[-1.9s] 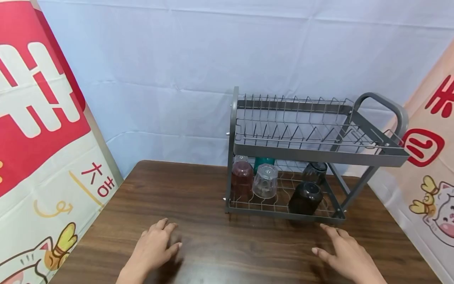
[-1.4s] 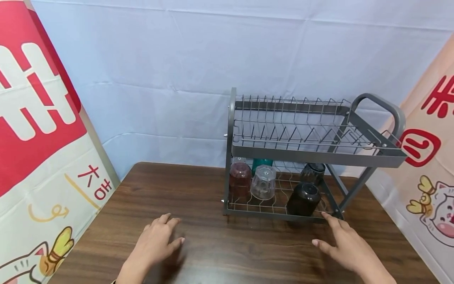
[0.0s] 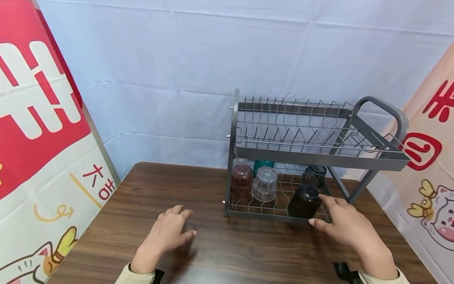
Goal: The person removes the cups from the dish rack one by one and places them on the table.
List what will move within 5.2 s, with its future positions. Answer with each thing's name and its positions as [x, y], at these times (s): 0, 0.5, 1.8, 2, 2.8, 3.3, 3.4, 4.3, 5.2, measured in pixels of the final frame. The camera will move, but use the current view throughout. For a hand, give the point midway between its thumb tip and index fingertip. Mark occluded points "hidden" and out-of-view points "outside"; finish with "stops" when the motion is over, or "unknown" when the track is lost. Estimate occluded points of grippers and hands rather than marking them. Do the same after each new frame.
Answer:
dark smoky cylindrical cup: [304, 203] [304, 203] [302, 202] [301, 202] [302, 200] [301, 200] [300, 200] [286, 204] [267, 199]
left hand: [200, 221] [205, 218] [214, 216] [214, 216] [214, 212] [214, 212] [215, 212] [220, 215] [228, 212]
right hand: [318, 207] [313, 198] [302, 191] [301, 193] [303, 190] [302, 189] [303, 189] [290, 195] [276, 196]

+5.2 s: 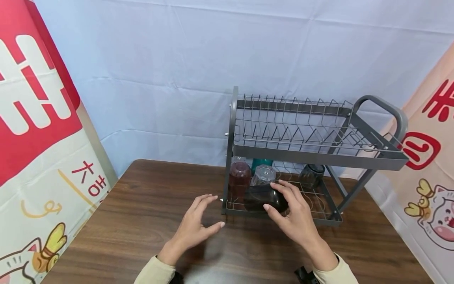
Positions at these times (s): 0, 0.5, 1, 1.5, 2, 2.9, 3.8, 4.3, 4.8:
dark smoky cylindrical cup: [265, 198] [254, 201] [245, 204] [239, 208] [236, 210] [226, 211] [216, 213] [208, 212] [205, 209]
left hand: [226, 210] [229, 209] [229, 208] [228, 207] [228, 212] [223, 211] [219, 209] [214, 207] [213, 203]
right hand: [274, 196] [267, 196] [261, 199] [256, 200] [253, 200] [247, 205] [252, 206] [254, 204] [255, 201]

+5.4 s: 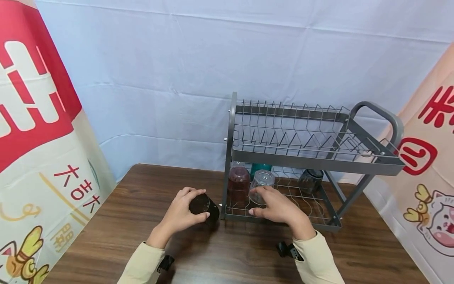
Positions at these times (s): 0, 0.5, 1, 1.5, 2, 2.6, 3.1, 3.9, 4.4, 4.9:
dark smoky cylindrical cup: [204, 208] [205, 204] [206, 198] [207, 194] [207, 193] [207, 189] stops
left hand: [212, 202] [213, 198] [214, 192] [215, 189] [216, 186] [216, 182] [219, 183] [222, 180] stops
right hand: [255, 200] [258, 195] [262, 188] [263, 183] [264, 179] [264, 178] stops

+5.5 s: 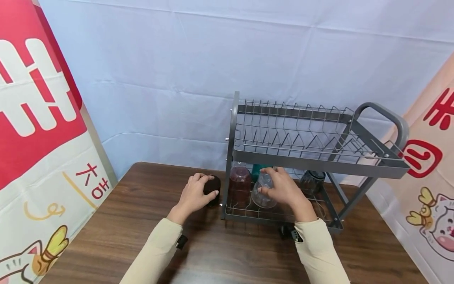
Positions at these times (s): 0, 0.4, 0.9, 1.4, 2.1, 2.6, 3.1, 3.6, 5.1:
clear faceted cup: [265, 190] [266, 194] [265, 198] [265, 201] [261, 205] [252, 210] [242, 211] [235, 215] [208, 215]
left hand: [221, 184] [223, 191] [224, 196] [226, 201] [231, 207] [230, 211] [231, 210] [229, 213] [213, 210]
right hand: [265, 180] [266, 184] [270, 189] [272, 195] [275, 201] [269, 205] [260, 206] [253, 207] [240, 213]

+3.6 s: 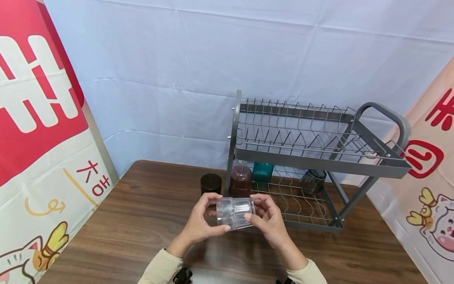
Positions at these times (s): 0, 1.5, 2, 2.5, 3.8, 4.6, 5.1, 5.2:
clear faceted cup: [236, 213] [209, 213] [198, 208] [191, 201] [185, 192] stops
left hand: [230, 211] [214, 208] [205, 204] [201, 195] [196, 184] [198, 181] stops
right hand: [254, 206] [240, 211] [228, 218] [220, 218] [205, 212] [208, 211] stops

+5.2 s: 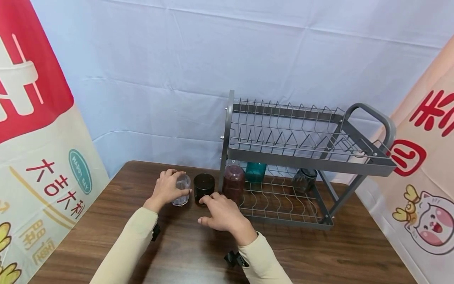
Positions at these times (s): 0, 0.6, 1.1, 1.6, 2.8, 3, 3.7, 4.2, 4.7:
left hand: [193, 181] [189, 186] [191, 191] [192, 195] [206, 204] [208, 206] [214, 210] stops
right hand: [205, 211] [211, 210] [219, 210] [226, 204] [235, 181] [234, 178] [232, 176] [233, 175] [238, 176]

